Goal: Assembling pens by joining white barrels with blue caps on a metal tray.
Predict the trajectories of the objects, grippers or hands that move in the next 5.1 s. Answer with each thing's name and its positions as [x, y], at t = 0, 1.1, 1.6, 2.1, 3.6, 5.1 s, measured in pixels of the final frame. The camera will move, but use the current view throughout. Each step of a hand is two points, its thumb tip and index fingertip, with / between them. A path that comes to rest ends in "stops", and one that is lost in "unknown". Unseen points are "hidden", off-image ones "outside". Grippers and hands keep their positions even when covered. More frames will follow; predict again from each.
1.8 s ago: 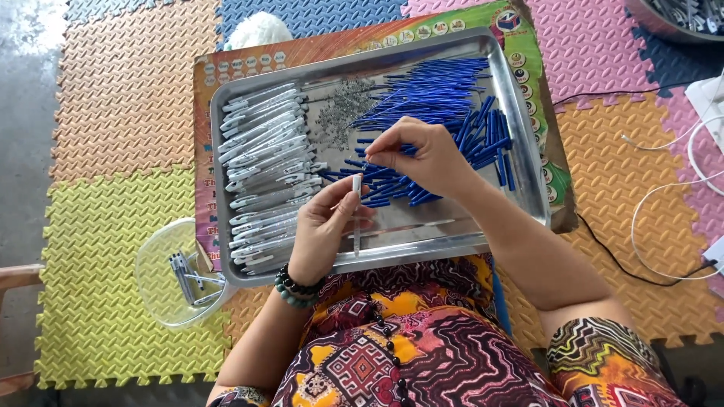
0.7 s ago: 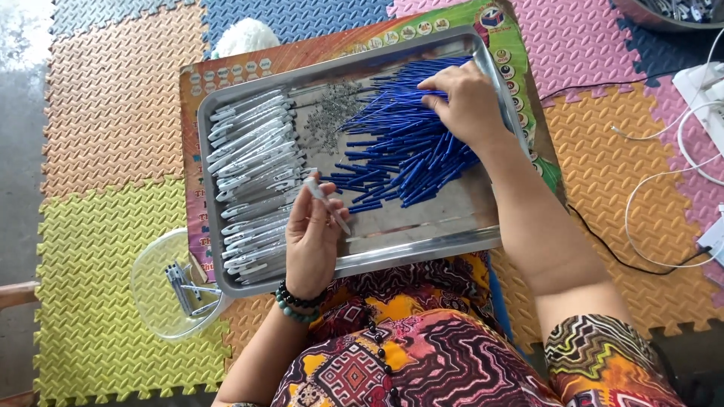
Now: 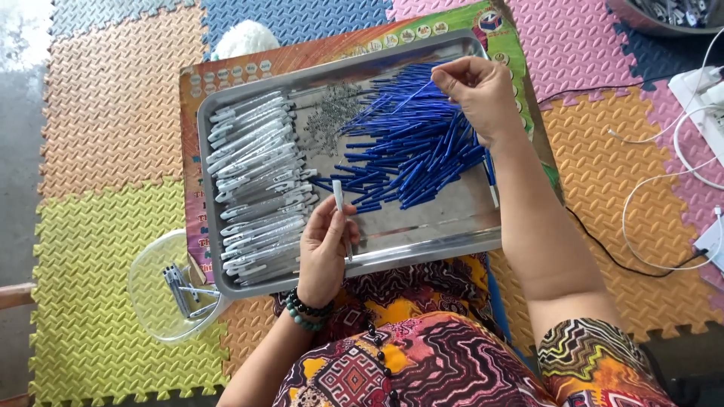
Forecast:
white pen barrel: [342, 214] [354, 216] [358, 207] [339, 203] [350, 213] [350, 209]
thin blue ink refill: [412, 95] [370, 141] [362, 152] hidden hidden hidden
left hand: [339, 216]/[343, 197] [351, 219]/[361, 199] [354, 208]/[364, 187] [332, 206]/[334, 182] [346, 213]/[355, 189] [345, 207]/[355, 185]
right hand: [432, 75]/[435, 72] [379, 89]/[385, 85] [356, 123]/[368, 121] [489, 111]/[487, 111] [341, 141]/[347, 138] [345, 163]/[337, 158]

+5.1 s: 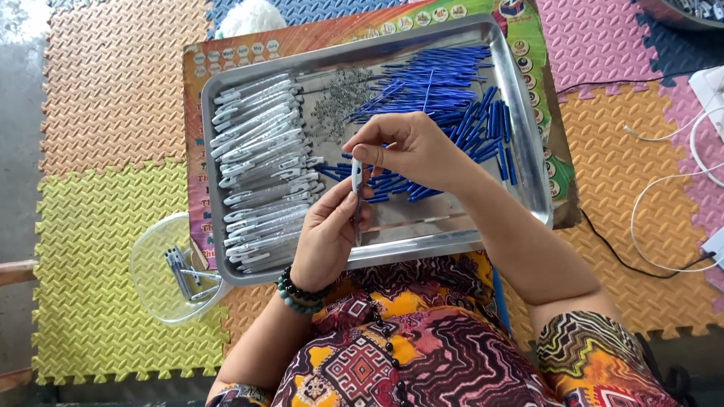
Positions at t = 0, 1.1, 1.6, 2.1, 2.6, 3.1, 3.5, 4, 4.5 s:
white pen barrel: [358, 199] [361, 196] [370, 205] [367, 210] [177, 201] [133, 264] hidden hidden hidden
left hand: [353, 197]/[364, 174] [357, 195]/[369, 173] [365, 203]/[376, 179] [362, 206]/[373, 183] [198, 222]/[174, 196] [137, 271]/[115, 262] [154, 241]/[144, 229] [256, 201]/[260, 192] [251, 205]/[249, 193]
right hand: [355, 151]/[347, 146] [360, 145]/[351, 152] [366, 157]/[364, 160] [363, 160]/[368, 162] [426, 64]/[425, 62] [360, 128]/[360, 126] [361, 120]/[356, 132] [354, 140]/[362, 133] [354, 140]/[356, 134]

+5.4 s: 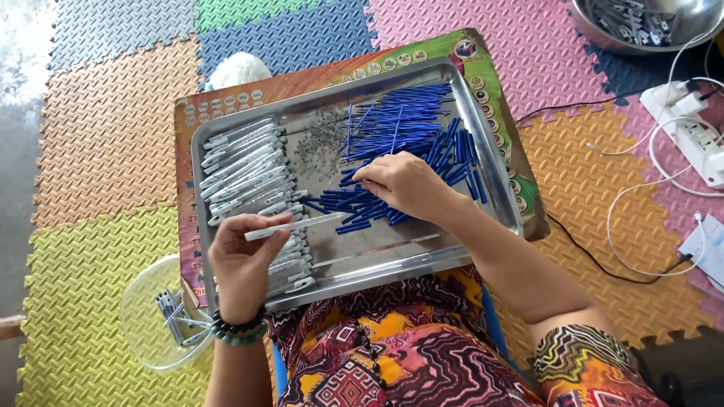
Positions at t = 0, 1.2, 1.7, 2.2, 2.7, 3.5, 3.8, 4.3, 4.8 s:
white pen barrel: [294, 225] [348, 238] [349, 240] [348, 241] [340, 230] [344, 234] [344, 233] [338, 234] [333, 230]
thin blue ink refill: [396, 131] [396, 131] [396, 131] [396, 131] [396, 131] [345, 143] [339, 162] hidden hidden
left hand: [290, 230]/[268, 226] [344, 234]/[347, 215] [346, 236]/[349, 217] [346, 235]/[350, 218] [336, 231]/[336, 209] [340, 233]/[348, 214] [338, 232]/[343, 214] [332, 234]/[337, 215] [327, 231]/[331, 211]
right hand: [363, 187]/[354, 178] [345, 205]/[341, 191] [348, 208]/[346, 197] [346, 210]/[343, 205] [391, 123]/[398, 109] [343, 139]/[342, 107] [338, 154]/[334, 120] [331, 197]/[329, 201] [360, 168]/[364, 165]

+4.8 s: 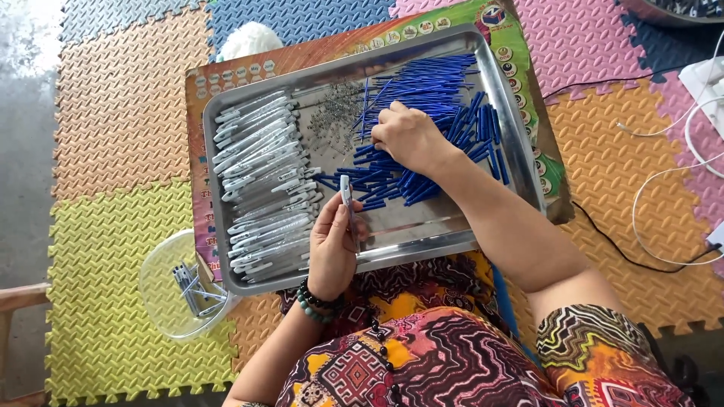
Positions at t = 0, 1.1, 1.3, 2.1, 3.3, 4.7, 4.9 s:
left hand: [342, 209]/[347, 189] [348, 214]/[352, 193] [351, 215]/[356, 195] [349, 216]/[354, 194] [346, 217]/[352, 195] [156, 232]/[143, 219] [243, 211]/[242, 194]
right hand: [377, 145]/[381, 142] [348, 168]/[351, 170] [353, 177]/[361, 178] [349, 167]/[342, 146] [347, 179]/[350, 184] [364, 138]/[369, 139] [364, 150]/[366, 144]

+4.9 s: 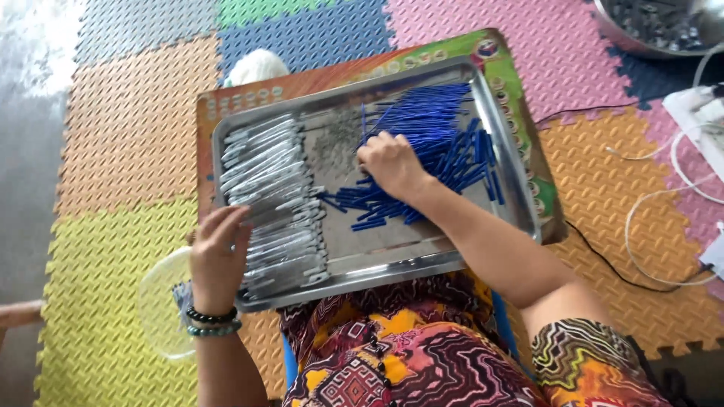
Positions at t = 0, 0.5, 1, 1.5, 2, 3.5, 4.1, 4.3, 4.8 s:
left hand: [247, 225]/[246, 209] [272, 228]/[271, 217] [271, 220]/[276, 213] [361, 230]/[353, 208] [355, 230]/[354, 208] [347, 229]/[344, 210] stops
right hand: [364, 168]/[366, 163] [360, 171]/[369, 169] [362, 176]/[366, 169] [362, 176]/[369, 169] [352, 172]/[356, 173] [340, 195]/[343, 184] [345, 194]/[345, 193] [390, 123]/[386, 123] [357, 128]/[373, 126]

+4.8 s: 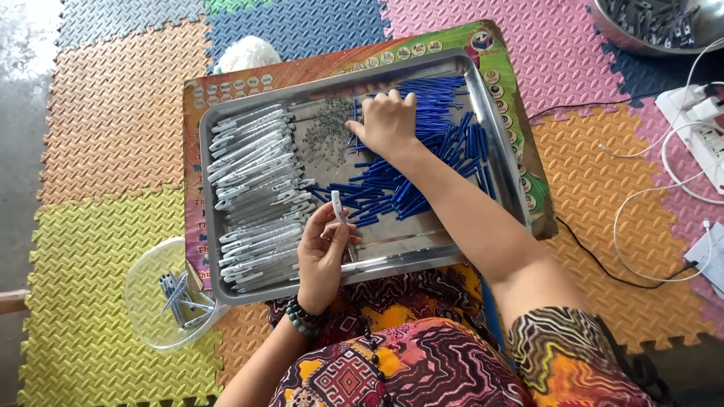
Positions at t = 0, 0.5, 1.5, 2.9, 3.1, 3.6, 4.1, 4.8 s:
white pen barrel: [344, 224] [346, 225] [341, 224] [357, 226] [364, 227] [361, 228] stops
blue pen cap tube: hidden hidden hidden [363, 173] [358, 174] [351, 175] [348, 184] [350, 192]
left hand: [344, 227]/[335, 203] [347, 229]/[343, 203] [342, 227]/[334, 203] [360, 231]/[356, 204] [368, 230]/[363, 202] [362, 233]/[358, 206] stops
right hand: [352, 123]/[369, 121] [355, 127]/[358, 85] [356, 202]/[358, 194] [356, 181]/[357, 167] [349, 177]/[349, 160] [348, 175]/[344, 156] [346, 178]/[339, 168] [347, 185]/[341, 186]

